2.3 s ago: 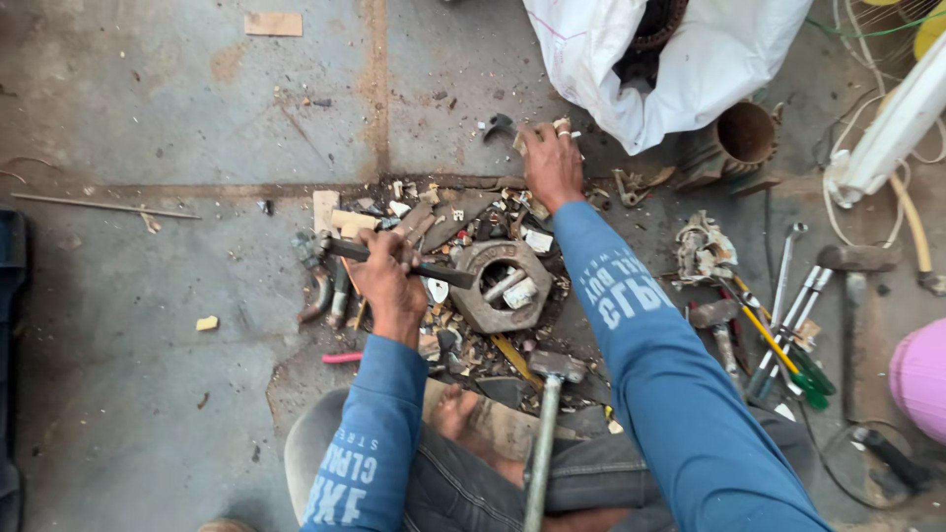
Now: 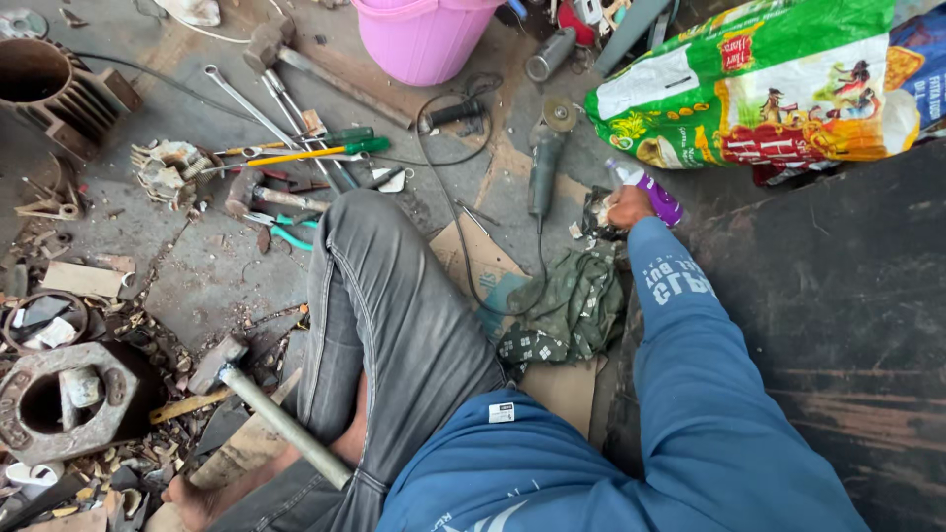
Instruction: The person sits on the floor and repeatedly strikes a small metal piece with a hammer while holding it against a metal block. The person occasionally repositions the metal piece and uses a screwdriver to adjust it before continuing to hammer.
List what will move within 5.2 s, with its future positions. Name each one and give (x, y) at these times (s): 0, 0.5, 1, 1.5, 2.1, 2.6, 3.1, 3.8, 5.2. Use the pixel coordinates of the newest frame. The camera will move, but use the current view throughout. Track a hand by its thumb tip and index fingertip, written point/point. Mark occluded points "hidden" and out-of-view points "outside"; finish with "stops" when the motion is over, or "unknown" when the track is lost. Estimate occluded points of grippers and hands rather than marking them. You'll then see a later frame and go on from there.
small silver metal fitting: (81, 387) (81, 387) (81, 387) (30, 388) (11, 388) outside outside outside (24, 376)
right hand: (601, 209)/(602, 196) (487, 115)/(492, 105) (66, 385)/(33, 354) (13, 423)/outside (23, 411)/outside (14, 415)/outside (29, 418)/outside (96, 404)/(43, 359) outside

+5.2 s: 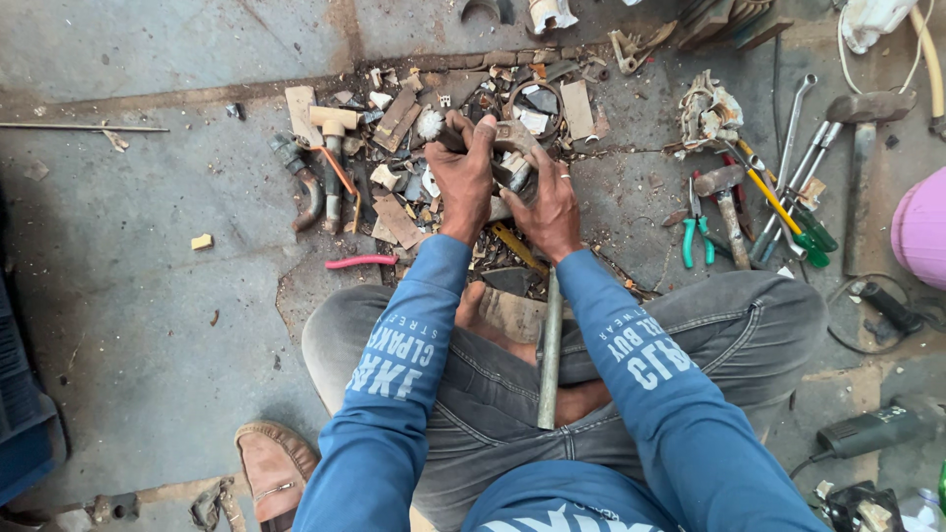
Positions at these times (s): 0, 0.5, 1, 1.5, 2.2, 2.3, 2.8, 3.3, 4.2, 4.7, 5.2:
dark steel chisel: (467, 151) (468, 144) (471, 141) (492, 130) (516, 137) (519, 132) (522, 146) (523, 156) (526, 146) (539, 149) (538, 167)
large hammer with metal pipe handle: (551, 340) (551, 340) (551, 340) (554, 335) (697, 185) (765, 132) (723, 194) (617, 225) outside (765, 313) (638, 264)
left hand: (488, 118)/(472, 152) (496, 114)/(481, 146) (499, 111)/(486, 146) (534, 117)/(498, 154) (544, 122)/(528, 148) (543, 123)/(528, 145) (542, 141)/(541, 135) (544, 150)/(546, 126) (542, 148)/(542, 140) (551, 166)/(558, 134) (557, 183)/(555, 142)
right hand: (505, 194)/(536, 143) (504, 197)/(545, 148) (546, 248)/(582, 205) (546, 294)/(545, 298) (695, 197)/(684, 212) (758, 170)/(730, 173) (752, 226)/(745, 240) (652, 217)/(657, 201) outside (776, 315)/(746, 322) (695, 292)/(688, 291)

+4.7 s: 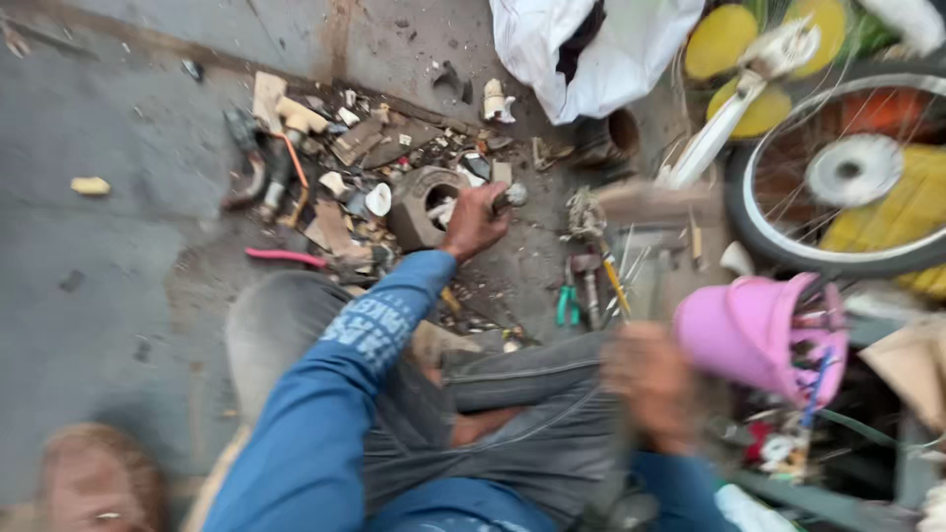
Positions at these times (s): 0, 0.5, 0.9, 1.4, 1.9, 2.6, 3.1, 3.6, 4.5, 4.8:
dark steel chisel: (498, 201) (498, 212) (506, 208) (472, 182) (466, 179) (486, 199) (522, 243) (515, 230) (504, 213) (514, 214)
large hammer with metal pipe handle: (645, 318) (567, 286) (610, 327) (670, 384) (615, 380) (591, 374) (588, 329) (595, 311) (564, 309) (860, 412)
left hand: (503, 215)/(514, 194) (508, 227)/(515, 198) (512, 214)/(510, 206) (497, 189)/(483, 201) (493, 168)/(478, 200) (518, 192)/(509, 209) (543, 235)/(521, 239) (542, 221)/(521, 226) (523, 212)/(522, 204) (519, 214)/(516, 209)
right hand: (644, 325)/(625, 332) (594, 314)/(586, 316) (795, 276)/(757, 283) (661, 412)/(625, 394) (618, 387)/(586, 390) (587, 381)/(563, 387) (591, 348)/(563, 350) (593, 326)/(567, 329) (575, 330)/(563, 324) (832, 380)/(794, 359)

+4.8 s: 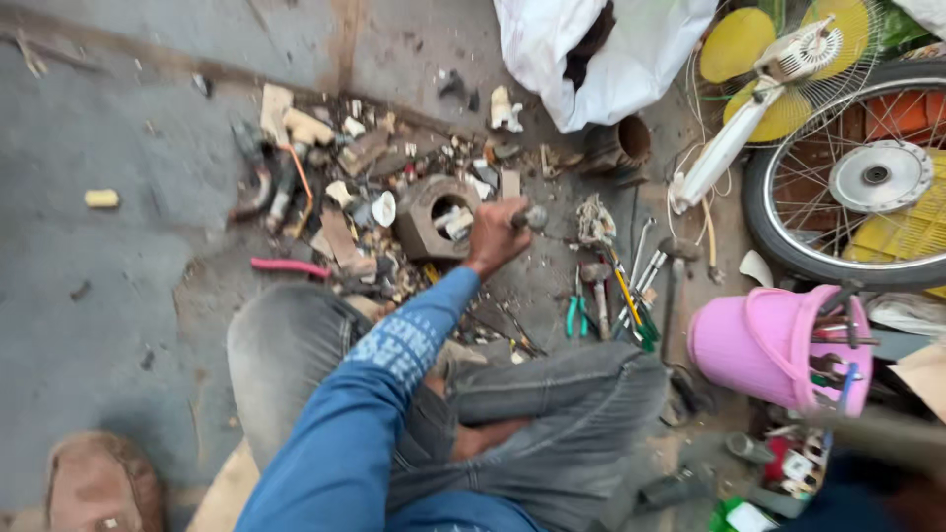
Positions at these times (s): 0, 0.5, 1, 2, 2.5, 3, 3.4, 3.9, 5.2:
dark steel chisel: (516, 220) (513, 226) (524, 229) (522, 218) (505, 205) (436, 179) (458, 202) (495, 244) (501, 235)
large hammer with metal pipe handle: (887, 433) (686, 342) (588, 319) (592, 321) (594, 323) (545, 381) (543, 386) (607, 355) (923, 444)
left hand: (522, 220)/(518, 216) (520, 227)/(515, 220) (535, 235)/(537, 221) (527, 221)/(527, 212) (515, 207)/(514, 201) (464, 176)/(455, 192) (482, 198)/(480, 220) (518, 238)/(505, 245) (508, 240)/(508, 234)
right hand: (855, 396)/(814, 373) (692, 379)/(671, 375) (602, 350)/(585, 357) outside/(900, 408) (604, 350)/(569, 358) (557, 386)/(533, 403) (550, 391)/(531, 410) (611, 387)/(583, 376) (941, 460)/(871, 436)

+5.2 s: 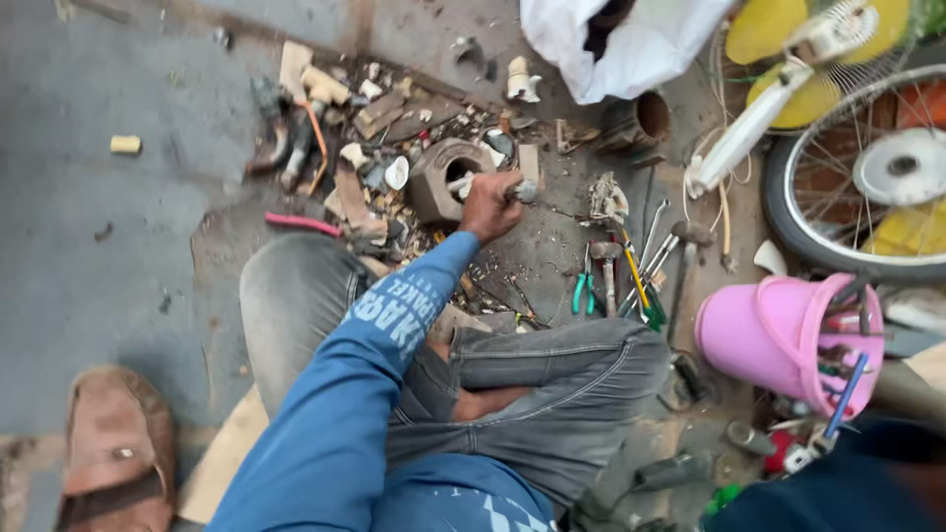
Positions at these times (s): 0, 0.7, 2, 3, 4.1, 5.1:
dark steel chisel: (508, 192) (510, 191) (511, 192) (496, 189) (431, 122) (428, 109)
large hammer with metal pipe handle: (909, 392) hidden (863, 386) (553, 317) (478, 345) (478, 345)
left hand: (515, 197)/(515, 191) (516, 197)/(513, 189) (516, 201)/(514, 191) (517, 190)/(511, 187) (458, 120)/(437, 134) (451, 105)/(432, 119)
right hand: (925, 407)/(858, 385) (890, 345)/(824, 325) (887, 385)/(819, 360) (563, 351)/(541, 366) (485, 197)/(492, 174) (525, 168)/(516, 181)

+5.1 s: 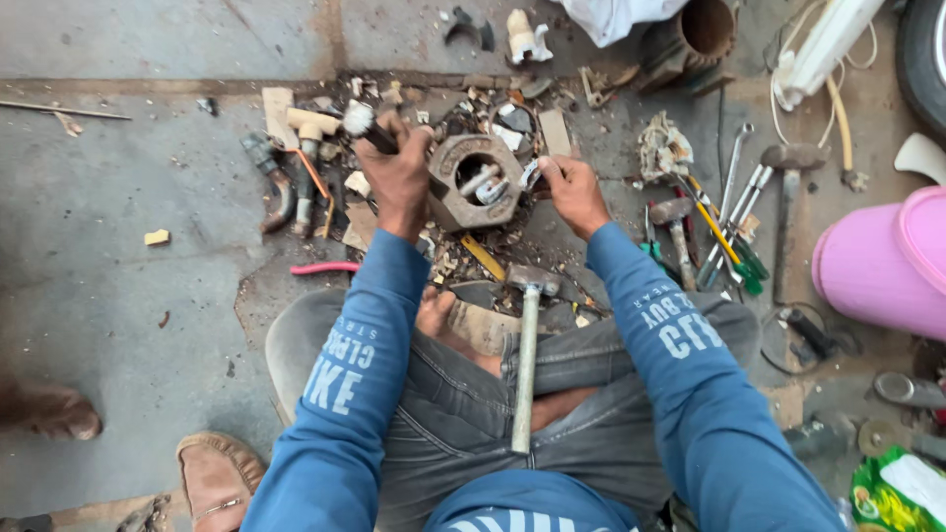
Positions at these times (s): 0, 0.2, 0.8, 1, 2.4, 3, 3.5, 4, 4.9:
dark steel chisel: (393, 149) (411, 152) (440, 163) (426, 154) (597, 219) (612, 246) (592, 256) stops
large hammer with metal pipe handle: (526, 358) (526, 358) (526, 358) (526, 358) (526, 358) (526, 358) (534, 355) (579, 238) (578, 239)
small broken silver metal shell: (531, 174) (549, 188) (616, 210) stops
left hand: (424, 130)/(404, 154) (424, 129)/(405, 152) (422, 136)/(400, 154) (421, 131)/(402, 150) (440, 125)/(438, 119) (437, 136)/(434, 125) (455, 227)/(430, 146) (466, 235)/(433, 145) (458, 235)/(436, 148)
right hand: (541, 159)/(535, 174) (565, 177)/(548, 185) (590, 223)/(576, 223) (524, 217)/(537, 201) (554, 236)/(534, 257) (573, 260)/(578, 261) (529, 294)/(523, 307) (552, 211)/(556, 203) (563, 214)/(562, 199)

